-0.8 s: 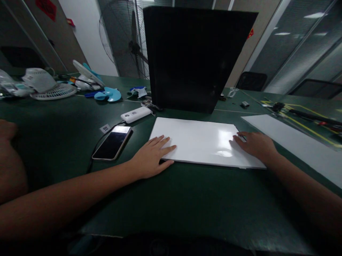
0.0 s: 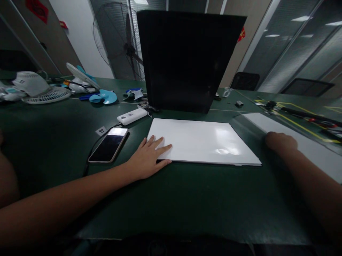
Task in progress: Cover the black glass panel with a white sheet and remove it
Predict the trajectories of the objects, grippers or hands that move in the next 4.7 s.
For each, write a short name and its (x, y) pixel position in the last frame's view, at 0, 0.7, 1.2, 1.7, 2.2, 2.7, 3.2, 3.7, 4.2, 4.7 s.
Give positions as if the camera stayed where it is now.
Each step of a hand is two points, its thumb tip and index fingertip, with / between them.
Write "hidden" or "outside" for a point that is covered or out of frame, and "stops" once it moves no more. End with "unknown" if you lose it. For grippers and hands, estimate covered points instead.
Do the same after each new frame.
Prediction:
translucent white film sheet: (291, 137) (212, 128) (195, 141) (202, 141) (200, 141) (198, 140) stops
left hand: (170, 162)/(171, 145) (170, 162)/(170, 144) (169, 160)/(155, 128) (164, 161)/(173, 161) (162, 157)/(167, 154) (169, 161)/(171, 155) (164, 158)/(166, 156) (161, 159)/(164, 156) (162, 159)/(163, 158) (169, 164)/(172, 148)
right hand: (266, 137)/(268, 138) (231, 145)/(227, 143) (221, 165)/(209, 154) (245, 132)/(248, 134) (240, 133)/(242, 134) (240, 132)/(240, 129) (238, 132)/(239, 127) (237, 134)/(237, 129) (236, 135)/(235, 131) (234, 136)/(233, 132)

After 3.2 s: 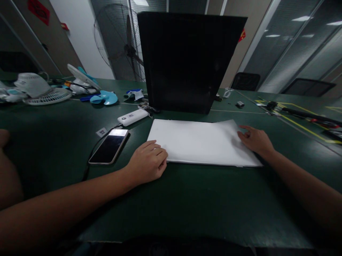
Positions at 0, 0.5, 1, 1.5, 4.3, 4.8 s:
translucent white film sheet: (198, 142) (197, 142) (198, 142) (197, 142) (200, 143) (207, 138)
left hand: (165, 159)/(166, 157) (162, 160)/(165, 157) (163, 160)/(164, 159) (170, 166)/(173, 149) (170, 163)/(176, 157) (161, 149)/(166, 149)
right hand: (239, 133)/(240, 127) (237, 135)/(238, 130) (236, 136)/(235, 132) (235, 136)/(234, 133) unknown

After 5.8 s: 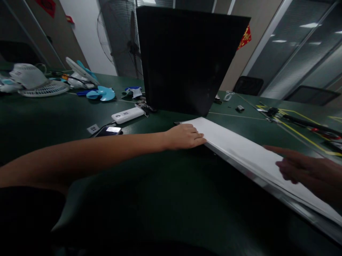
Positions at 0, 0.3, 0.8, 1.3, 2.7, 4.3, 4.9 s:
black glass panel: (243, 169) (243, 158) (239, 162) (189, 153) (194, 181) stops
glossy white sheet: hidden hidden hidden hidden (263, 142) (267, 138) (274, 138)
translucent white film sheet: (248, 155) (265, 148) (278, 140) hidden (263, 132) (195, 155) (194, 153)
left hand: (198, 140)/(204, 143) (214, 139)/(227, 143) (193, 157)/(214, 154) (147, 181)/(171, 166) (151, 162)/(158, 150) (134, 152)/(143, 150) (133, 152)/(142, 150)
right hand: (279, 165)/(269, 151) (248, 163)/(236, 147) (263, 153)/(255, 146) unknown

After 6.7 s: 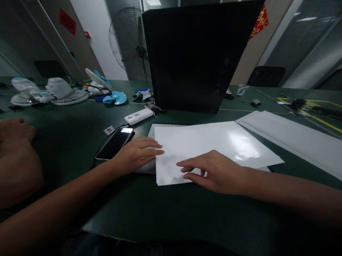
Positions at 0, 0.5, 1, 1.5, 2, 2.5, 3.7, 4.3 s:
glossy white sheet: (208, 146) (202, 148) (199, 148) (197, 145) (199, 146) (200, 135) (199, 150) (200, 150)
left hand: (153, 155)/(163, 154) (148, 149)/(153, 151) (146, 147)/(147, 151) (143, 143)/(142, 146) (143, 147)/(145, 150) (144, 146)/(145, 147) (142, 146)/(150, 148) (156, 179)/(170, 159)
right hand: (187, 177)/(176, 166) (222, 130)/(221, 119) (220, 136)/(217, 123) (217, 136)/(215, 124) (218, 126)/(216, 118) (235, 101)/(229, 98) unknown

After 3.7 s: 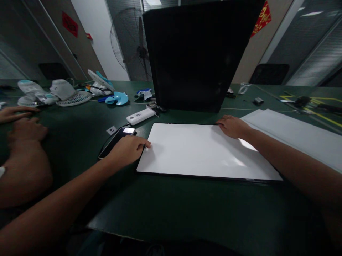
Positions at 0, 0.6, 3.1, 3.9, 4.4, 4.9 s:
clear plastic plate: (297, 137) (297, 137) (322, 141) (236, 133) (212, 139) (206, 143)
left hand: (144, 146)/(151, 147) (158, 178)/(171, 158) (157, 121)/(155, 118) (160, 136)/(158, 129) (163, 144)/(161, 133) (157, 143)/(162, 135)

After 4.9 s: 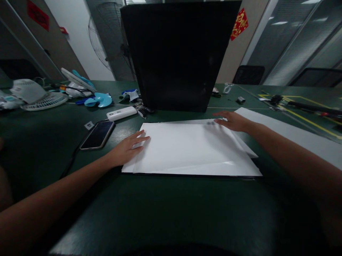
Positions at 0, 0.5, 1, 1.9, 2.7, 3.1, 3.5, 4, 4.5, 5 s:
translucent white film sheet: (297, 136) (297, 136) (297, 136) (292, 133) (298, 138) (279, 141) (243, 146) (209, 157) (211, 150) (202, 148)
right hand: (214, 121)/(212, 117) (218, 124)/(216, 119) (216, 127)/(214, 119) (229, 121)/(232, 115) (236, 122)/(238, 118) unknown

